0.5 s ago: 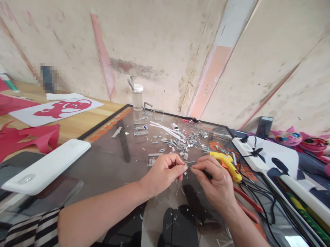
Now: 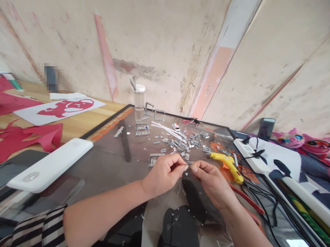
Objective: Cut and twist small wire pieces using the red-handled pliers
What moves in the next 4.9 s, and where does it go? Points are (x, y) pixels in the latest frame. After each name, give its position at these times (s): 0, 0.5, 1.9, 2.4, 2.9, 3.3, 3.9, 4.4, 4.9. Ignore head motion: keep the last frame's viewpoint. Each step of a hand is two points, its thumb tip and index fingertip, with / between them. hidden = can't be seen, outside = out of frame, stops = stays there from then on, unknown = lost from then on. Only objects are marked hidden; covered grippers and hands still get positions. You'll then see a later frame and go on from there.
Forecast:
left hand: (186, 167)/(185, 173) (189, 166)/(186, 170) (189, 168)/(185, 168) (191, 175)/(187, 170) (190, 173)/(186, 169) (189, 173)/(186, 169) (189, 164)/(186, 168) (190, 168)/(184, 172) (189, 169)/(185, 171)
right hand: (193, 167)/(194, 172) (190, 167)/(189, 167) (198, 170)/(191, 164) (198, 174)/(189, 170) (195, 175)/(186, 169) (197, 175)/(187, 169) (195, 174)/(187, 169) (194, 174)/(189, 172) (192, 166)/(191, 169)

